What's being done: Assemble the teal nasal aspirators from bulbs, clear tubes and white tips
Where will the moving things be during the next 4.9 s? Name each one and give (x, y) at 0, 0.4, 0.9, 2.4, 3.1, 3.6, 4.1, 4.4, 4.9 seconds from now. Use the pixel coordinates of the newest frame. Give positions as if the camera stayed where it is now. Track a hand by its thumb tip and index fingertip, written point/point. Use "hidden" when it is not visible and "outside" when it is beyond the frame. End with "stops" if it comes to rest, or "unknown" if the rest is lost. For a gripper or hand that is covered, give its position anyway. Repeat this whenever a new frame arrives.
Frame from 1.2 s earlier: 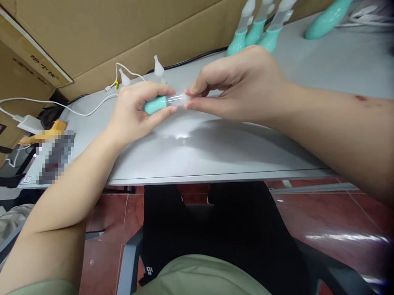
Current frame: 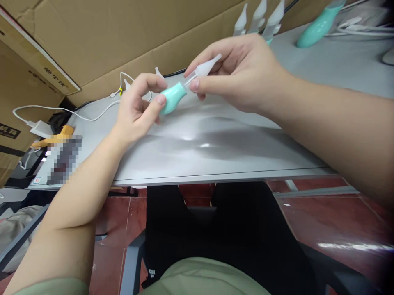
teal nasal aspirator with white tip: (183, 87) (194, 74) (200, 88) (180, 65) stops
small teal bulb: hidden (140, 110) (140, 110) (140, 110) (139, 111) (135, 105) (129, 103) (134, 106) (137, 108)
short clear tube: hidden hidden (134, 98) (134, 98) (134, 98) (131, 88) (137, 93) (143, 99) (148, 100)
small white tip: (127, 84) (127, 84) (127, 84) (127, 84) (127, 88) (124, 75) (133, 86) (145, 97) (150, 96)
left hand: (159, 107)/(165, 88) (136, 86)/(136, 76) (99, 83)/(106, 66) (96, 74)/(109, 82) (145, 98)/(138, 97) (147, 96)/(139, 102) (152, 100)/(139, 103) (156, 106)/(141, 110) (159, 110)/(157, 116)
right hand: (172, 94)/(186, 84) (196, 73)/(199, 68) (193, 88)/(199, 84) (211, 80)/(205, 73) (212, 75)/(207, 72) (229, 45)/(228, 33) (133, 101)/(137, 91) (137, 108)/(142, 104) (134, 107)/(145, 107)

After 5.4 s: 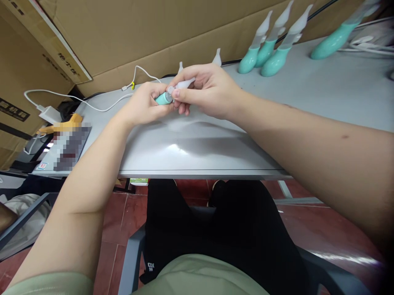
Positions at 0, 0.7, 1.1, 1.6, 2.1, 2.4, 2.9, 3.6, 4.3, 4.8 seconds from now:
small teal bulb: (163, 99) (152, 88) (163, 91) (163, 101) (167, 98) stops
short clear tube: (171, 93) (174, 88) (177, 83) (171, 97) (170, 100) (170, 96) (169, 102) (168, 108) (160, 106) (159, 107)
small white tip: (183, 85) (193, 72) (196, 70) (184, 83) (179, 86) (179, 85) (176, 91) (173, 102) (169, 129) (167, 137)
left hand: (181, 104)/(174, 109) (171, 93)/(157, 95) (168, 97)/(167, 93) (168, 108)/(162, 99) (165, 76)/(158, 80) (186, 99)/(170, 97) (186, 113)/(165, 105) (177, 116)/(165, 115) (168, 121)/(158, 109) (167, 119)/(158, 109)
right hand: (158, 96)/(169, 95) (160, 81)/(177, 82) (161, 80)/(189, 70) (157, 99)/(178, 89) (160, 107)/(167, 96) (162, 101)/(168, 94) (158, 103)/(167, 97) (161, 109)/(164, 109) (162, 136)/(163, 133) (160, 118)/(173, 116)

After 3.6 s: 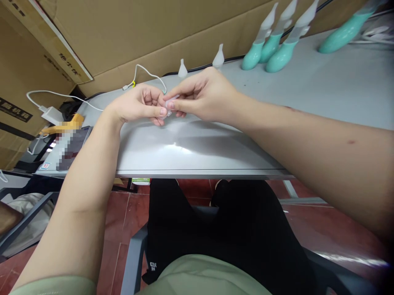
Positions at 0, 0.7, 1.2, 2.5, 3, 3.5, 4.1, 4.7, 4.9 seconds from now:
short clear tube: (167, 107) (160, 105) (159, 106) (161, 107) (161, 106) (161, 105) (159, 107) (161, 113) (160, 111)
small white tip: (172, 102) (168, 129) (167, 137) stops
left hand: (176, 116)/(164, 115) (167, 121)/(158, 109) (166, 119)/(157, 109) (167, 113)/(156, 108) (166, 113)/(156, 106) (168, 115)/(155, 107) (165, 119)/(157, 111) (166, 125)/(160, 117) (165, 126)/(160, 114)
right hand: (160, 109)/(163, 109) (162, 137)/(163, 134) (159, 118)/(172, 116) (151, 102)/(168, 106) (156, 102)/(168, 103) (156, 104)/(167, 105) (152, 107)/(168, 107) (163, 105)/(173, 104) (173, 112)/(173, 110)

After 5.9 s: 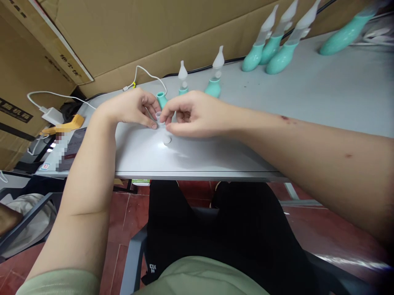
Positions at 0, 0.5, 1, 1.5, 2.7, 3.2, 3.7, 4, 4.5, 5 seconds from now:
small white tip: (167, 138) (165, 115) (170, 93) (170, 87) (170, 87) (170, 87) (170, 86) (170, 87) (170, 88) (170, 97)
left hand: (159, 130)/(157, 118) (171, 96)/(150, 97) (181, 104)/(162, 105) (179, 95)/(159, 100) (182, 97)/(157, 100) (182, 97)/(157, 101) (178, 91)/(158, 99) (177, 93)/(159, 100) (178, 96)/(157, 101) (177, 101)/(156, 103)
right hand: (167, 127)/(160, 126) (160, 119)/(166, 115) (157, 97)/(166, 90) (157, 89)/(157, 86) (158, 98)/(166, 90) (156, 94)/(168, 91) (158, 93)/(166, 86) (161, 92)/(176, 93) (159, 99)/(175, 90) (153, 106)/(176, 94)

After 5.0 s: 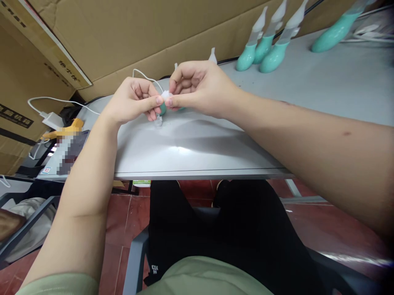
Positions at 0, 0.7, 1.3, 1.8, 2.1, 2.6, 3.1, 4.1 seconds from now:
small white tip: (166, 97) (166, 95) (163, 88) (155, 108) (156, 127) (160, 132) stops
teal bulb: (179, 104) (179, 104) (179, 104) (179, 104) (179, 104) (179, 104) (179, 104) (163, 87)
clear tube: hidden hidden hidden (180, 85) (180, 85) (180, 85) (177, 87) (178, 69)
white pointed tip: (176, 66) (176, 66) (176, 66) (176, 66) (176, 66) (176, 66) (175, 75) (188, 54)
left hand: (174, 101)/(153, 104) (176, 102)/(153, 103) (170, 96)/(152, 98) (160, 108)/(151, 104) (152, 128)/(153, 127) (154, 132)/(156, 132) (171, 113)/(156, 113) (160, 98)/(161, 70)
right hand: (151, 107)/(172, 94) (152, 110)/(172, 91) (153, 99)/(173, 83) (171, 125)/(166, 124) (176, 128)/(167, 131) (175, 130)/(167, 133) (170, 85)/(179, 78) (161, 54)/(176, 64)

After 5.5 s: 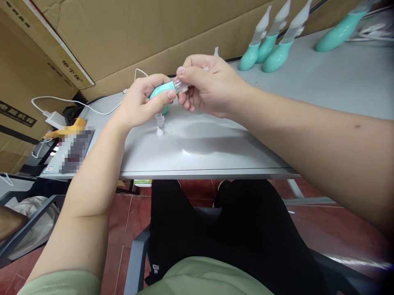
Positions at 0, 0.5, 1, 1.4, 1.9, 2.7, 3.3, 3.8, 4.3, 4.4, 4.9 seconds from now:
teal bulb: (163, 90) (162, 91) (156, 83) (169, 82) (194, 93) (189, 109) stops
clear tube: (180, 85) (180, 86) (190, 58) (215, 75) (213, 85) (203, 91) (196, 96) (193, 97) (191, 99) (189, 99) (188, 96)
white pointed tip: (205, 70) (215, 50) (227, 26) (239, 63) (235, 68) (214, 83) (211, 86) (202, 88) (200, 93) (199, 93) (201, 89)
left hand: (184, 92)/(169, 100) (185, 90)/(167, 101) (169, 87)/(168, 79) (185, 83)/(175, 81) (191, 94)/(194, 89) (187, 75)/(189, 78) (203, 94)/(192, 93) (215, 102)/(191, 104) (200, 107)/(183, 108) (200, 107)/(182, 108) (197, 101)/(178, 107)
right hand: (156, 47)/(184, 82) (159, 54)/(184, 80) (176, 28)/(192, 47) (210, 68)/(216, 69) (197, 77)/(214, 82) (201, 59)/(206, 81) (181, 96)/(202, 87) (181, 103)/(196, 93) (181, 105)/(195, 97) (181, 105)/(195, 98) (181, 100)/(201, 95)

